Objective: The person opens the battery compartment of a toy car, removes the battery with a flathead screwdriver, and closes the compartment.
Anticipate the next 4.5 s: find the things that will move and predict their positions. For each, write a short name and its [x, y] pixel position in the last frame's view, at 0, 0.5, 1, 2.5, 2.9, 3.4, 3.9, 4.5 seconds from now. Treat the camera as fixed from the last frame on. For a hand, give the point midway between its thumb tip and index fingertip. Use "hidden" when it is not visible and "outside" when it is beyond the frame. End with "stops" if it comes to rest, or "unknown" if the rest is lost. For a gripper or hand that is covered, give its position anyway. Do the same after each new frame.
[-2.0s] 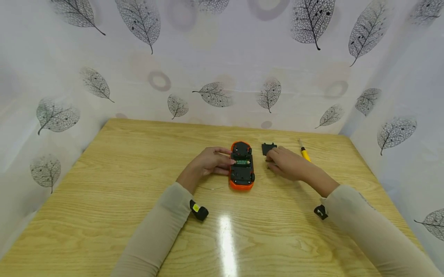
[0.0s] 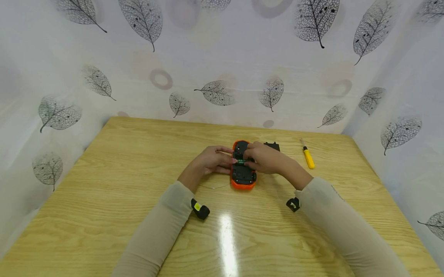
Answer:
green AA battery: [241, 162] [242, 161] [244, 161] [276, 167] [278, 172] stops
right hand: [245, 165] [246, 163] [246, 162] [276, 170] [280, 174] stops

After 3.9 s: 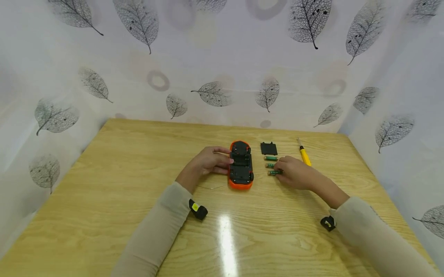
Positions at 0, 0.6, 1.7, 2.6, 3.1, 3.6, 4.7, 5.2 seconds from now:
right hand: [276, 175] [276, 175] [276, 169] [270, 150] [269, 144] [266, 146] [270, 142] [274, 144]

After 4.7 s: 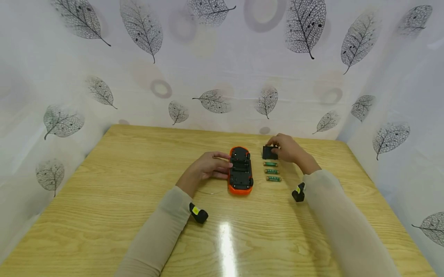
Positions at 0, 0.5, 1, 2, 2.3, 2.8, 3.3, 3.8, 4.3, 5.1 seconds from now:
black battery cover: [270, 152] [271, 153] [269, 151] [255, 152] [252, 156] [242, 160] [241, 164] stops
right hand: [269, 148] [273, 149] [274, 151] [256, 149] [251, 150] [244, 152] [242, 155] stops

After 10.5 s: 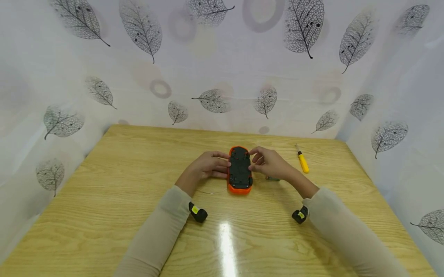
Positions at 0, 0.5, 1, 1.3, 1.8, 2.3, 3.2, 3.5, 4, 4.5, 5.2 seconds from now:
orange toy car: [239, 170] [239, 170] [240, 170] [240, 169] [238, 168] [238, 168] [235, 167] [235, 167] [233, 166] [230, 166] [227, 167]
black battery cover: [239, 165] [239, 166] [240, 165] [239, 165] [236, 165] [237, 164] [235, 163] [235, 163] [232, 163] [228, 163] [227, 165]
left hand: [231, 161] [230, 161] [230, 162] [230, 162] [227, 165] [225, 164] [222, 147] [222, 150] [220, 152] [213, 157] [206, 162]
right hand: [249, 162] [249, 165] [249, 165] [249, 164] [245, 161] [243, 159] [237, 166] [235, 167] [234, 168] stops

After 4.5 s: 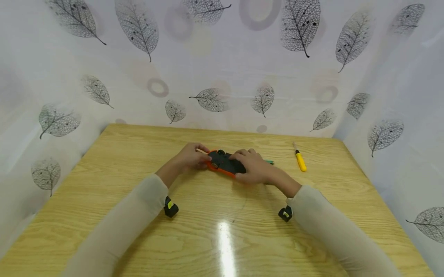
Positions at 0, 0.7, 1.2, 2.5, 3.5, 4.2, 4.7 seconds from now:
left hand: [210, 156] [203, 161] [205, 161] [202, 167] [202, 160] [203, 160] [204, 157]
right hand: [232, 166] [229, 167] [233, 168] [245, 171] [245, 166] [244, 162] [245, 161]

